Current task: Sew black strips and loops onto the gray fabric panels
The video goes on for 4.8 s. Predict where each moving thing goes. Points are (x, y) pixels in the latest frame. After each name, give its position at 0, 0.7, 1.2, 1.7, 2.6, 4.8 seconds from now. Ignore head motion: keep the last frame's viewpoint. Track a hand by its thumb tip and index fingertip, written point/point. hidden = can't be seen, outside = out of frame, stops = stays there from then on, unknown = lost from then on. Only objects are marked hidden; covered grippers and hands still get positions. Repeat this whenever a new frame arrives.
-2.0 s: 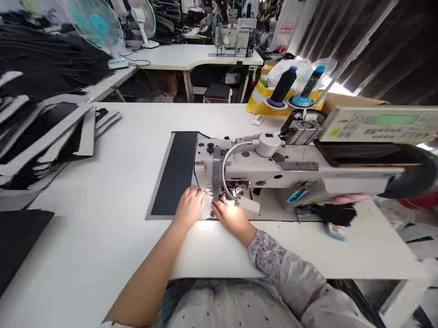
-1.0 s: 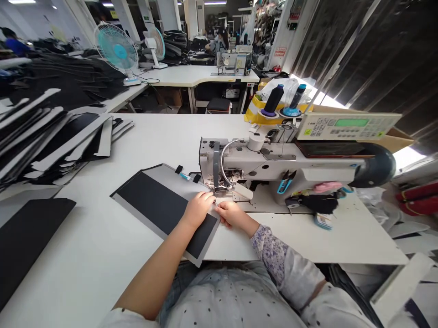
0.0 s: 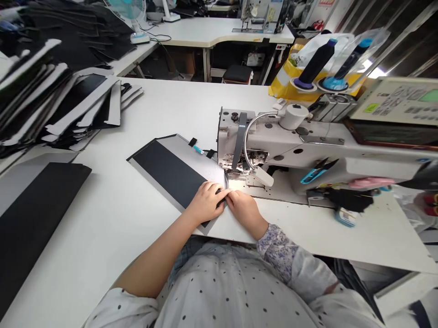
gray and black panel with loops and blue tab: (177, 175) (178, 157) (178, 151) (172, 155) (160, 200) hidden
left hand: (222, 201)/(231, 191) (216, 176)/(221, 174) (216, 170)/(219, 171) (215, 168)/(217, 167) (218, 180)/(227, 172) unknown
right hand: (228, 197)/(228, 200) (226, 182)/(225, 179) (227, 179)/(226, 174) (227, 177)/(228, 177) (230, 177)/(229, 178) (369, 232)/(372, 222)

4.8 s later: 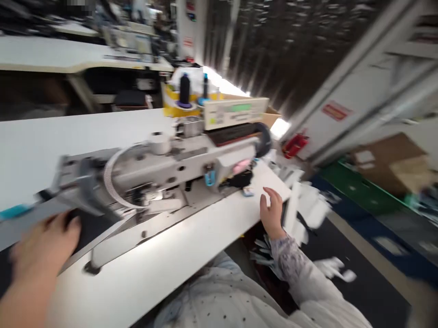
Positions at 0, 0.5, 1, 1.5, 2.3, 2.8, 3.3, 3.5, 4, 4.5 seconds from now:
long light gray strip with black edge: hidden (302, 201) (307, 217) outside outside outside outside outside outside outside
right hand: (263, 201)/(262, 192) (290, 216)/(299, 220) (313, 222)/(308, 222) outside outside outside outside outside (159, 317)/(151, 321) (158, 295)/(153, 300)

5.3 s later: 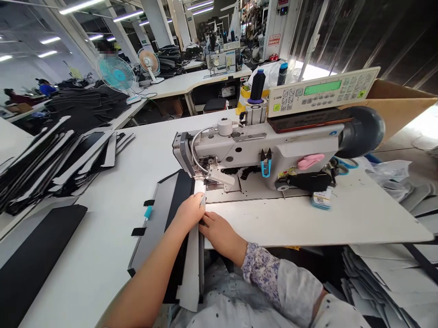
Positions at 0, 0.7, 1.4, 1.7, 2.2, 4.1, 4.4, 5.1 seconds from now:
gray and black panel with loops and blue tab: (166, 221) (170, 198) (174, 181) (175, 174) (175, 162) (191, 241) (212, 237) (211, 229)
long light gray strip with black edge: (194, 239) (197, 204) (200, 188) (200, 186) (199, 165) hidden hidden hidden
left hand: (197, 207)/(202, 195) (198, 205)/(203, 196) (195, 203)/(201, 197) (195, 207)/(201, 201) (196, 192)/(201, 190) unknown
right hand: (201, 231)/(199, 229) (205, 226)/(199, 223) (204, 222)/(201, 225) (204, 211)/(201, 211) (206, 195)/(202, 191) (235, 208)/(235, 198) (264, 203)/(268, 205) (265, 201)/(270, 203)

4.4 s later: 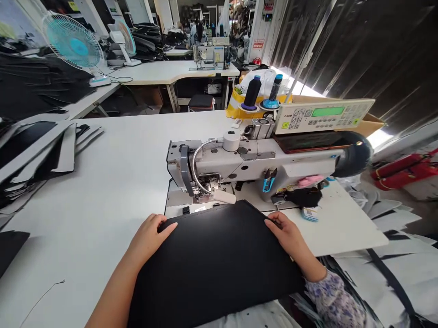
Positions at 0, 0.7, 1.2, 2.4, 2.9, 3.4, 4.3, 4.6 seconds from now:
gray and black panel with loops and blue tab: (212, 264) (211, 254) (216, 257) outside outside outside hidden hidden
plain gray fabric panel: outside outside outside outside outside outside (152, 223) (162, 212)
left hand: (175, 224)/(168, 226) (165, 215)/(165, 214) (166, 258)/(170, 242) outside outside outside (183, 263)/(188, 251) (178, 264)/(184, 261)

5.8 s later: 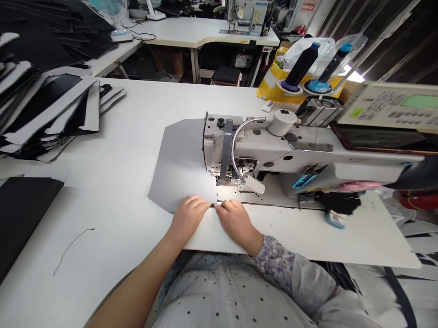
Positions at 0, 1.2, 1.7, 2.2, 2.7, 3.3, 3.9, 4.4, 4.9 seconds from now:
plain gray fabric panel: (182, 166) (184, 141) (181, 144) (179, 147) (140, 247) (144, 222) (146, 229) (153, 231) (143, 232)
wide black fabric strip: (24, 214) (24, 214) (24, 214) (24, 214) (24, 214) (24, 214) (24, 214) outside (137, 210)
left hand: (205, 210)/(210, 208) (204, 179)/(209, 180) (206, 180)/(210, 179) (188, 179)/(185, 177) (211, 199)/(215, 189) (210, 192)/(217, 185) (179, 192)/(181, 180) outside (155, 227)/(174, 214)
right hand: (219, 212)/(215, 208) (217, 189)/(216, 182) (217, 189)/(216, 181) (217, 188)/(215, 184) (218, 195)/(220, 197) (216, 192)/(218, 197) (213, 196)/(221, 203) (213, 200)/(222, 206) (216, 191)/(221, 198)

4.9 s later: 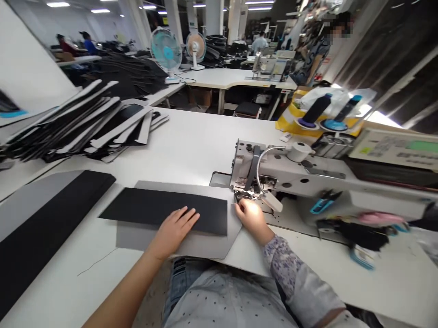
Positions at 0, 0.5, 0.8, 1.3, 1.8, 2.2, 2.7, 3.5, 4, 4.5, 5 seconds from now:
plain gray fabric panel: (178, 223) (173, 227) (175, 225) (183, 231) (184, 225) (175, 220) (178, 213) (185, 189) (186, 188) (170, 227) (172, 224)
wide black fabric strip: (164, 210) (175, 205) (170, 204) (196, 209) (195, 206) (179, 200) (181, 195) (184, 178) (185, 174) (169, 207) (171, 207)
left hand: (182, 225)/(198, 217) (225, 216)/(232, 201) (194, 194)/(195, 187) (130, 200)/(128, 202) (136, 198)/(131, 196) (224, 209)/(226, 196) (227, 202)/(235, 194) (225, 189)/(229, 192) (225, 199)/(227, 194) (228, 203)/(231, 198) (230, 206)/(237, 199)
right hand: (237, 204)/(240, 211) (235, 203)/(238, 208) (215, 237)/(218, 231) (207, 252)/(202, 244) (208, 250)/(201, 243) (220, 230)/(215, 228) (239, 204)/(234, 202) (241, 203)/(235, 197) (240, 199)/(240, 197) (238, 199)/(239, 200) (235, 211)/(232, 205)

